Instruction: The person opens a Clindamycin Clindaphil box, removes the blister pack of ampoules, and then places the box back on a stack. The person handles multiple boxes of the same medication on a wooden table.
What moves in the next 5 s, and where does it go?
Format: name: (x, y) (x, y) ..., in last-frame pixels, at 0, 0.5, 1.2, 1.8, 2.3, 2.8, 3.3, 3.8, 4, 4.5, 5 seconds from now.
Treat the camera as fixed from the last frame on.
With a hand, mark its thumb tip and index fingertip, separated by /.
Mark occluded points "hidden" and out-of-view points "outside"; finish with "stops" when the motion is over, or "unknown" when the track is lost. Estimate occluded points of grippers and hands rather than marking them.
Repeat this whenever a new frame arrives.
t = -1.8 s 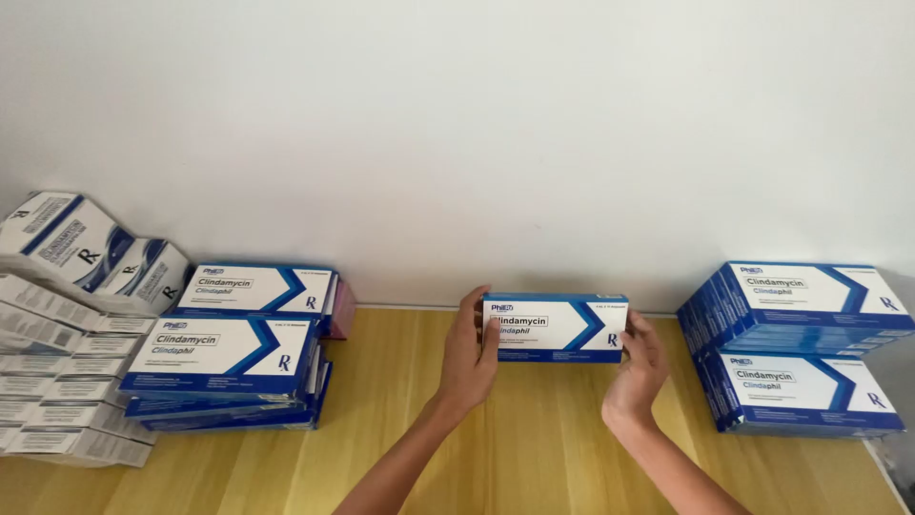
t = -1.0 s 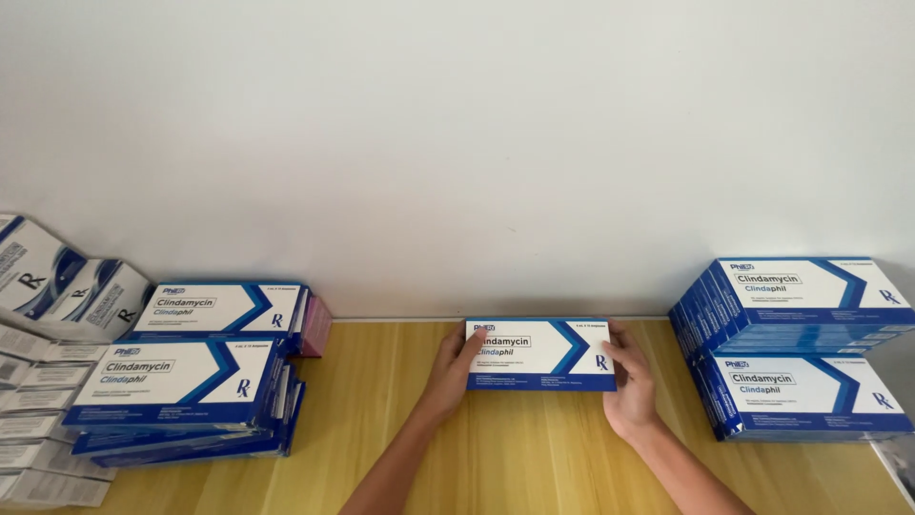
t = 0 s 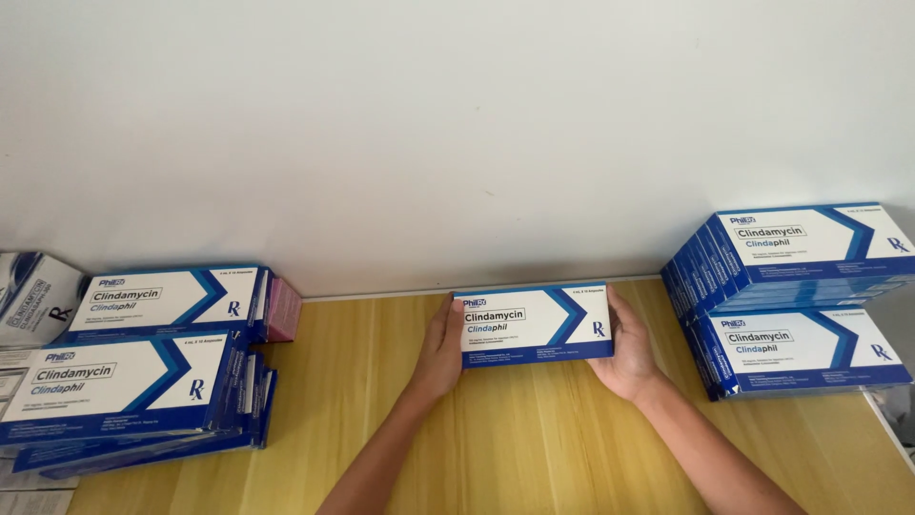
blue and white Clindamycin box: (533, 326) (535, 327) (535, 327) (537, 326) (531, 323) (520, 307) (537, 317) (541, 324) stops
left hand: (458, 300)/(475, 289) (480, 310)/(481, 292) (481, 309)/(482, 296) (483, 308)/(484, 297) (469, 303)/(480, 299) (454, 297)/(470, 290) (462, 314)/(470, 303) (468, 323)/(475, 306) stops
right hand: (611, 286)/(580, 288) (613, 286)/(580, 293) (613, 287)/(583, 289) (615, 287)/(586, 289) (637, 281)/(582, 285) (600, 326)/(572, 310) (560, 344)/(554, 319) (558, 343)/(561, 334) stops

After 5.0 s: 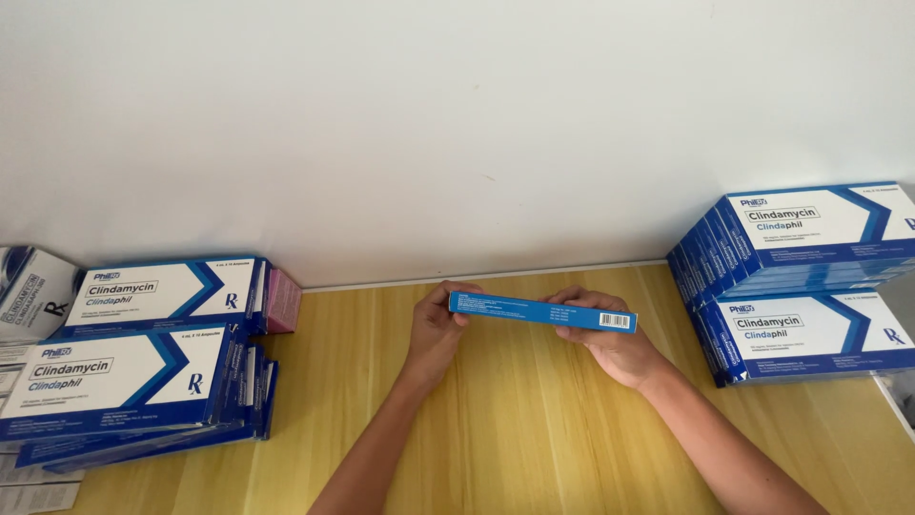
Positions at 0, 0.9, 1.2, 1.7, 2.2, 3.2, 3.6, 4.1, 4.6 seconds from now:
blue and white Clindamycin box: (542, 313) (532, 301) (526, 296) (526, 296) (525, 298) (526, 294) (529, 291) (530, 286) (530, 283)
left hand: (470, 308)/(477, 294) (461, 293)/(477, 305) (450, 284)/(468, 317) (436, 286)/(463, 306) (435, 284)/(469, 302) (438, 278)/(472, 307) (440, 277)/(471, 307) (441, 277)/(473, 282) (443, 277)/(470, 279)
right hand: (559, 331)/(562, 321) (574, 316)/(569, 289) (602, 289)/(577, 287) (614, 276)/(582, 273) stops

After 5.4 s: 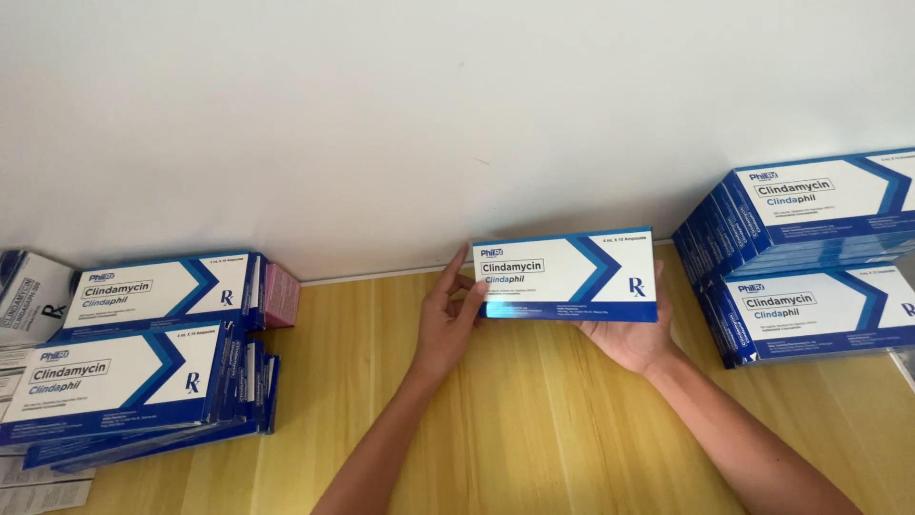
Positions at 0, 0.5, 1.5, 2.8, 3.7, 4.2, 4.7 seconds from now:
blue and white Clindamycin box: (563, 278) (590, 291) (605, 293) (617, 295) (622, 304) (591, 324) (493, 326)
left hand: (485, 284)/(469, 248) (512, 305)/(507, 297) (541, 368)/(524, 312) (546, 376)/(529, 288) (548, 377)/(534, 299) (548, 389)/(536, 300) (536, 376)/(530, 318)
right hand: (660, 256)/(581, 252) (692, 267)/(581, 257) (613, 268)/(553, 263) (599, 276)/(551, 280) (595, 282)/(550, 282) (564, 302)/(539, 283) (568, 284)/(553, 290)

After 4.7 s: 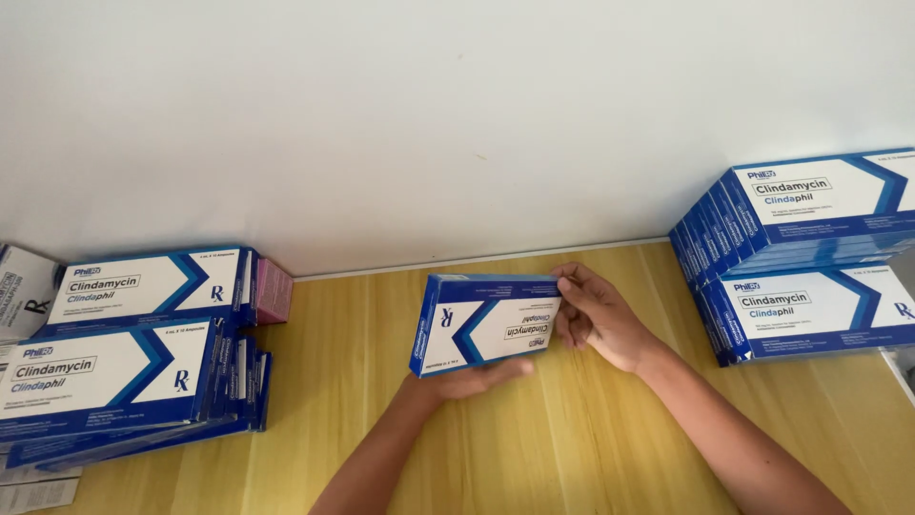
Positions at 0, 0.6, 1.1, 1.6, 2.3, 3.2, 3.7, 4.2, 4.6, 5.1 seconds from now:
blue and white Clindamycin box: (489, 323) (473, 296) (480, 297) (547, 258) (551, 274) (514, 271) (515, 267) (516, 265) (517, 286) (516, 270)
left hand: (533, 373)/(527, 315) (499, 330)/(498, 306) (501, 335)/(501, 311) (516, 338)/(510, 298) (471, 291)/(484, 279) (429, 273)/(452, 276) (427, 270)/(455, 275) (428, 271)/(461, 269) (439, 279)/(464, 277) (426, 268)/(457, 258)
right hand: (565, 281)/(550, 286) (547, 315)/(540, 311) (542, 333)/(536, 330) (549, 336)/(537, 296) (550, 324)/(538, 298) (595, 251)/(557, 255) (597, 250)/(559, 251) (600, 249)/(561, 254) (599, 250)/(561, 254) (601, 249)/(559, 247)

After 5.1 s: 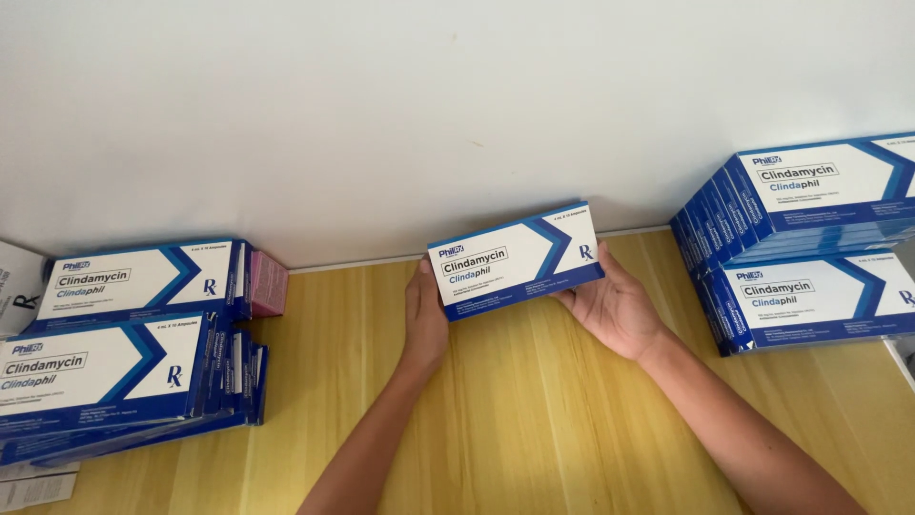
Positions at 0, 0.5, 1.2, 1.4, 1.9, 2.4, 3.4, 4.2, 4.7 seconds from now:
blue and white Clindamycin box: (516, 262) (523, 267) (525, 264) (525, 263) (526, 264) (531, 267) (538, 263) (555, 264) (562, 265)
left hand: (424, 260)/(455, 250) (436, 271)/(456, 253) (438, 264)/(458, 253) (440, 267)/(460, 259) (441, 269)/(461, 260) (449, 271)/(467, 255) (460, 273)/(461, 255) (474, 276)/(488, 263) (466, 279)/(480, 263)
right hand: (603, 240)/(560, 238) (605, 240)/(568, 239) (609, 239)/(568, 236) (610, 238)/(569, 238) (611, 237)/(571, 234) (613, 237)/(576, 236) (625, 236)/(589, 234) (643, 233)/(593, 226) (644, 232)/(599, 227)

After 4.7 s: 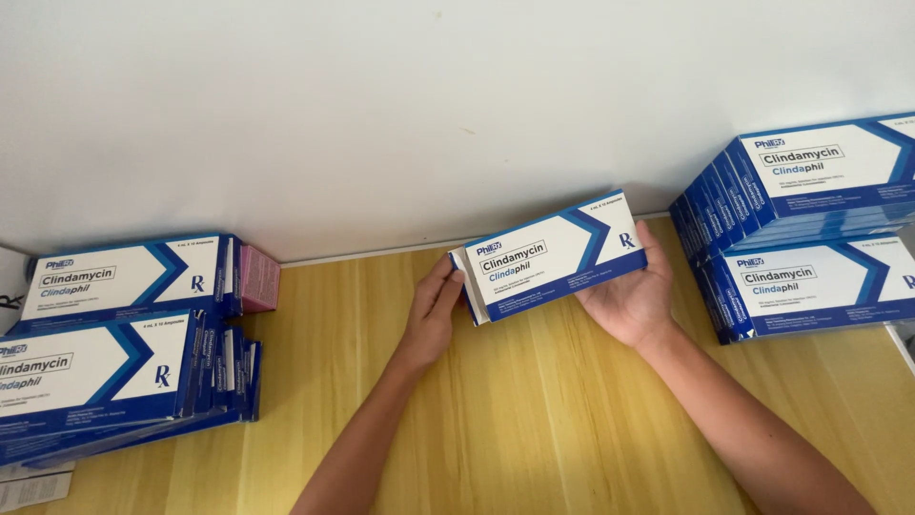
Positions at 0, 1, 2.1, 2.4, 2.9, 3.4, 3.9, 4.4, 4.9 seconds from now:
blue and white Clindamycin box: (558, 257) (545, 268) (536, 250) (531, 244) (533, 243) (541, 247) (533, 248) stops
clear blister pack of ampoules: hidden hidden hidden hidden hidden hidden hidden (437, 258) (403, 257)
left hand: (459, 273)/(474, 256) (458, 285)/(479, 291) (444, 257)/(447, 255) (447, 258)/(445, 246) (452, 259)/(452, 236) (460, 267)/(462, 253) (453, 262)/(456, 258) (424, 255)/(426, 259) (371, 250)/(370, 251)
right hand: (641, 223)/(595, 218) (609, 229)/(580, 229) (618, 225)/(588, 220) (618, 225)/(591, 220) (623, 225)/(592, 215) (633, 229)/(604, 215) (625, 231)/(601, 228) (618, 235)/(598, 233) (617, 235)/(592, 232)

